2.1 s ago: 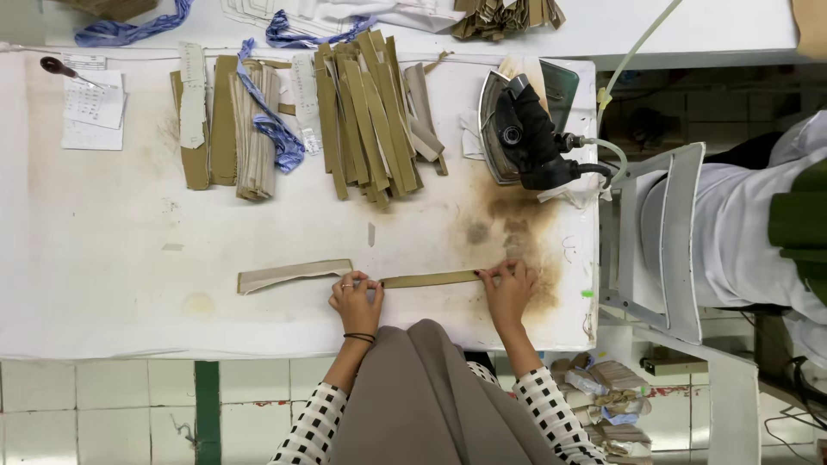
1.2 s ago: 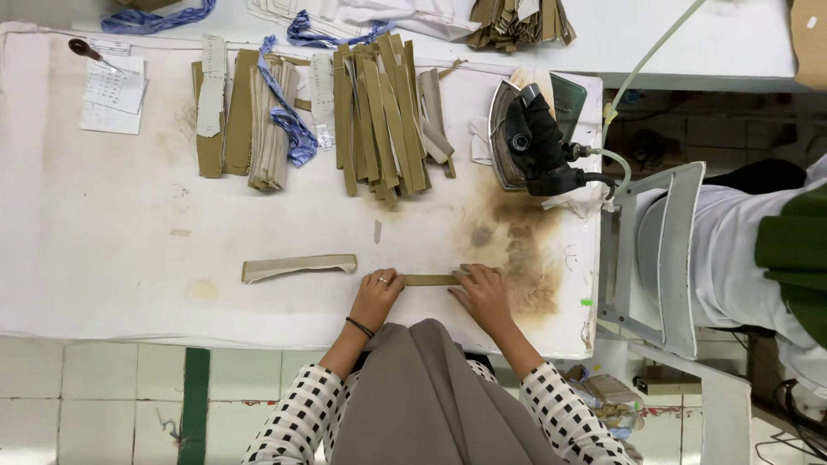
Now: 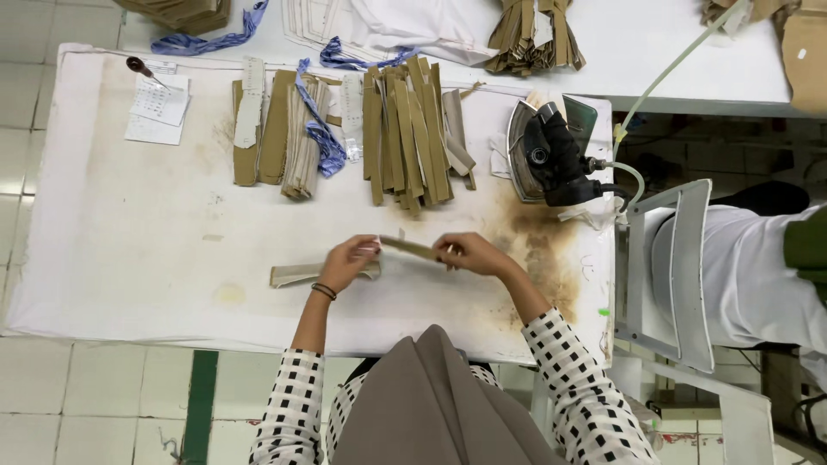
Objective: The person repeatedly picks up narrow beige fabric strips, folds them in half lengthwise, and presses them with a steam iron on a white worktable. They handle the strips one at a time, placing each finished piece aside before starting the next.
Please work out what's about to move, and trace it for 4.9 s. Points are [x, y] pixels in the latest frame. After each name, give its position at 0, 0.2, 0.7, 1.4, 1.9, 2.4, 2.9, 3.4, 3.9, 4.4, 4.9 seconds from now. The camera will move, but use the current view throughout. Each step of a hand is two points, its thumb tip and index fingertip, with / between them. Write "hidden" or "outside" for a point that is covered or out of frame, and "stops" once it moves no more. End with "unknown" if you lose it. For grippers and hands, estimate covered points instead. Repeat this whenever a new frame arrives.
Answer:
olive-beige fabric strip: [421, 252] [417, 157] hidden hidden hidden hidden hidden hidden hidden hidden hidden
olive-beige fabric strip: [314, 273] [325, 270] [369, 277] [416, 298] [408, 293] [408, 294] [408, 295] [408, 293] [408, 292] [404, 293] [395, 256]
left hand: [374, 257]/[377, 236] [338, 272]/[328, 247] [359, 283]/[359, 280] [382, 300]/[386, 297] [359, 292]/[353, 293] [357, 291]/[352, 294] [357, 292]/[352, 294] [370, 300]/[373, 290] [395, 315]/[393, 289] [394, 298]/[395, 288] [311, 258]/[304, 250]
right hand: [442, 259]/[434, 252] [424, 183]/[422, 167] [387, 293]/[383, 274] [458, 306]/[454, 305] [459, 301]/[464, 303] [459, 300]/[463, 304] [459, 300]/[464, 304] [449, 303]/[441, 295] [426, 317]/[431, 293] [409, 298]/[407, 285] [401, 256]/[391, 251]

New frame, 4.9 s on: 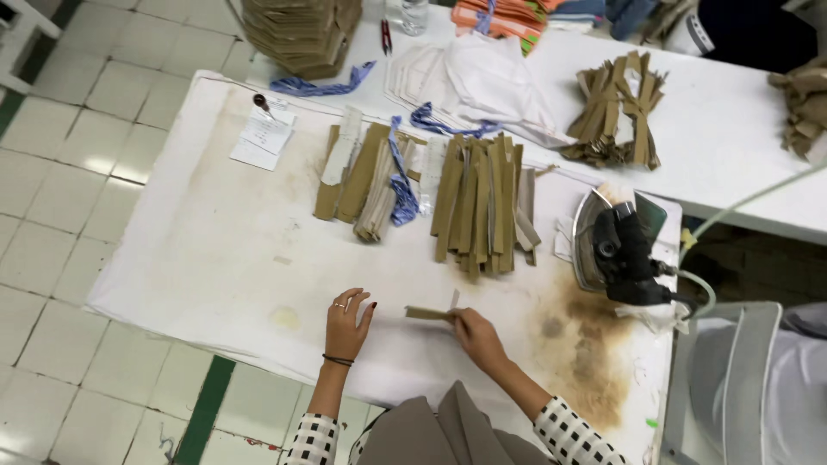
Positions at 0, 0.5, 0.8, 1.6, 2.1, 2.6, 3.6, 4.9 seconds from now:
olive-beige fabric strip: [446, 315] [487, 207] stops
olive-beige fabric strip: hidden hidden [359, 179] [353, 138] [492, 383] [517, 359] [507, 356] [508, 357]
left hand: [373, 305]/[368, 295] [338, 213]/[346, 205] [334, 208]/[340, 215] [338, 164]/[340, 159] [474, 342]/[482, 343] [443, 352]/[445, 358] [466, 349]/[468, 345] [458, 343]/[456, 342]
right hand: [457, 320]/[449, 313] [512, 217]/[515, 205] [554, 273]/[551, 266] [586, 309]/[582, 300] [496, 387]/[495, 390] [518, 380]/[516, 374] [533, 366]/[533, 361] [554, 374]/[556, 372]

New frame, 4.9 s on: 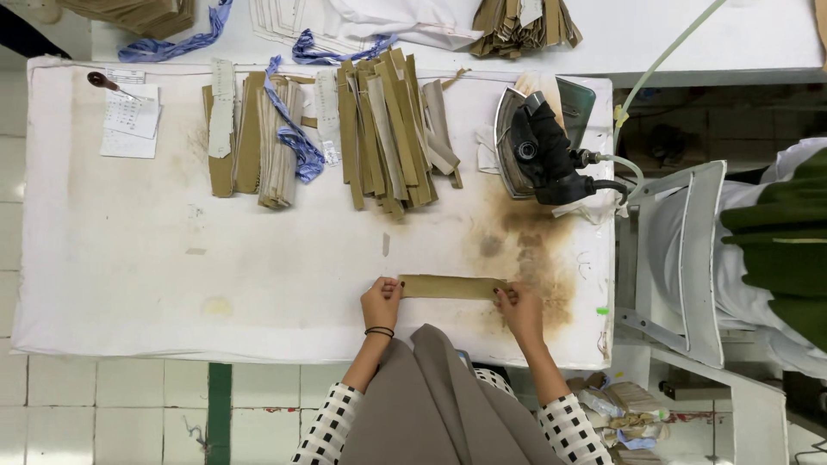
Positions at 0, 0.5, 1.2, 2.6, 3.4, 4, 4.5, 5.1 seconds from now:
olive-beige fabric strip: [451, 287] [452, 286] [453, 285] [453, 287] [452, 287] [460, 286] [453, 286] [417, 298]
left hand: [399, 286]/[397, 285] [400, 285]/[399, 285] [400, 284]/[399, 285] [400, 284]/[399, 285] [444, 319]/[438, 283] [429, 299]/[435, 281] [418, 284]/[420, 273] [384, 305]/[383, 307]
right hand: [498, 292]/[501, 289] [499, 290]/[503, 289] [502, 289]/[506, 291] [500, 291]/[506, 294] [450, 317]/[454, 290] [511, 296]/[508, 283] [494, 291]/[490, 280] [459, 307]/[455, 306]

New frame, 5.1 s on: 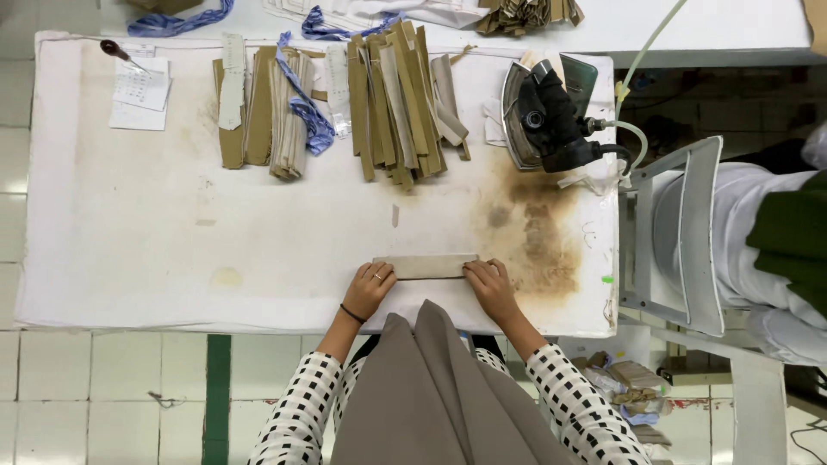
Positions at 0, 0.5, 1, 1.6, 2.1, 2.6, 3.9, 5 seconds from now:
left hand: [393, 275]/[392, 276] [379, 271]/[383, 269] [376, 267]/[371, 269] [376, 265]/[368, 269] [375, 264]/[367, 269] [375, 263]/[365, 270] [394, 265]/[387, 264] [438, 260]/[388, 262]
right hand: [468, 274]/[464, 274] [475, 270]/[470, 266] [473, 265]/[478, 264] [473, 262]/[480, 265] [474, 262]/[480, 265] [472, 260]/[480, 265] [473, 266]/[467, 260] [452, 280]/[448, 259]

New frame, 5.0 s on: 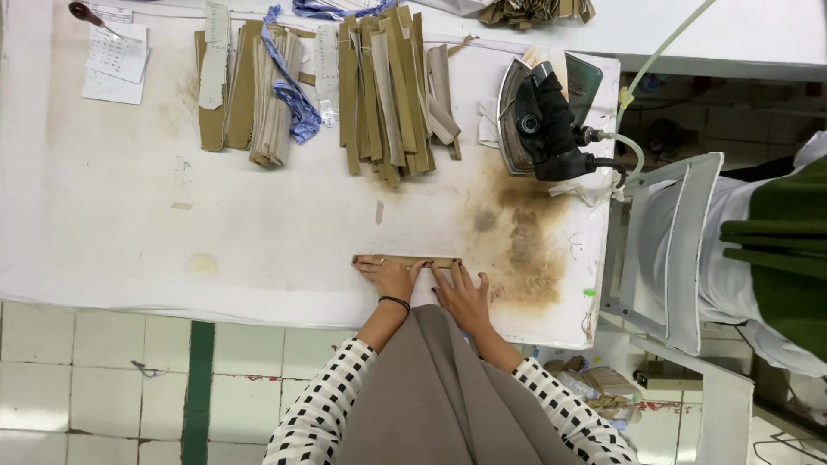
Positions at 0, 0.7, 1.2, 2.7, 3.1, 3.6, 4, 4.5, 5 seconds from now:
olive-beige fabric strip: [408, 261] [410, 261] [410, 263] [427, 266] [410, 263] [385, 268] [370, 268] [357, 268] [348, 268]
black and silver steam iron: [539, 121] [539, 121] [540, 121] [491, 286] [483, 285] [458, 282] [441, 276] [419, 277] [408, 274]
left hand: [423, 261]/[372, 261] [428, 260]/[375, 260] [429, 261]/[377, 260] [426, 256]/[380, 253] [388, 264]/[383, 264] [360, 261]/[356, 258] [359, 263]/[351, 253] [357, 259]/[350, 246] [331, 232]/[319, 231]
right hand: [435, 285]/[432, 264] [448, 290]/[456, 264] [528, 106]/[562, 98] [477, 301]/[489, 283] [467, 297]/[478, 278] [445, 299]/[456, 279] [425, 292]/[438, 274] [403, 300]/[416, 279] [391, 290]/[405, 270]

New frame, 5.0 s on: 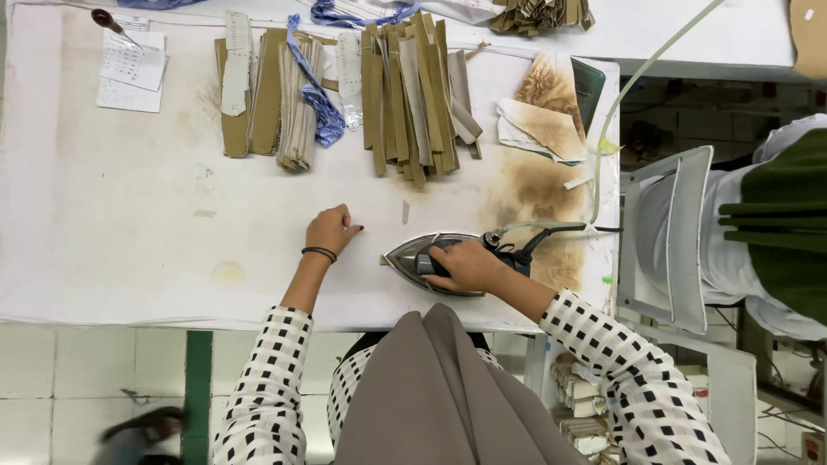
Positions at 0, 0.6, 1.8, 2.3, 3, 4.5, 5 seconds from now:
olive-beige fabric strip: [384, 260] [384, 260] [384, 260] [384, 260] [438, 258] [457, 242] [472, 266]
black and silver steam iron: [441, 264] [423, 256] [426, 258] [454, 269] [544, 233] [558, 141] [558, 141]
left hand: [357, 228]/[345, 227] [311, 241]/[299, 256] [308, 268]/[306, 261] [327, 269]/[325, 263] [389, 255]/[389, 249] [443, 250]/[443, 246] [453, 309]/[450, 294]
right hand: [429, 279]/[439, 259] [404, 264]/[415, 247] [405, 264]/[417, 243] [440, 282]/[450, 258] [531, 225]/[552, 214] [454, 286]/[462, 272] [468, 271]/[472, 264]

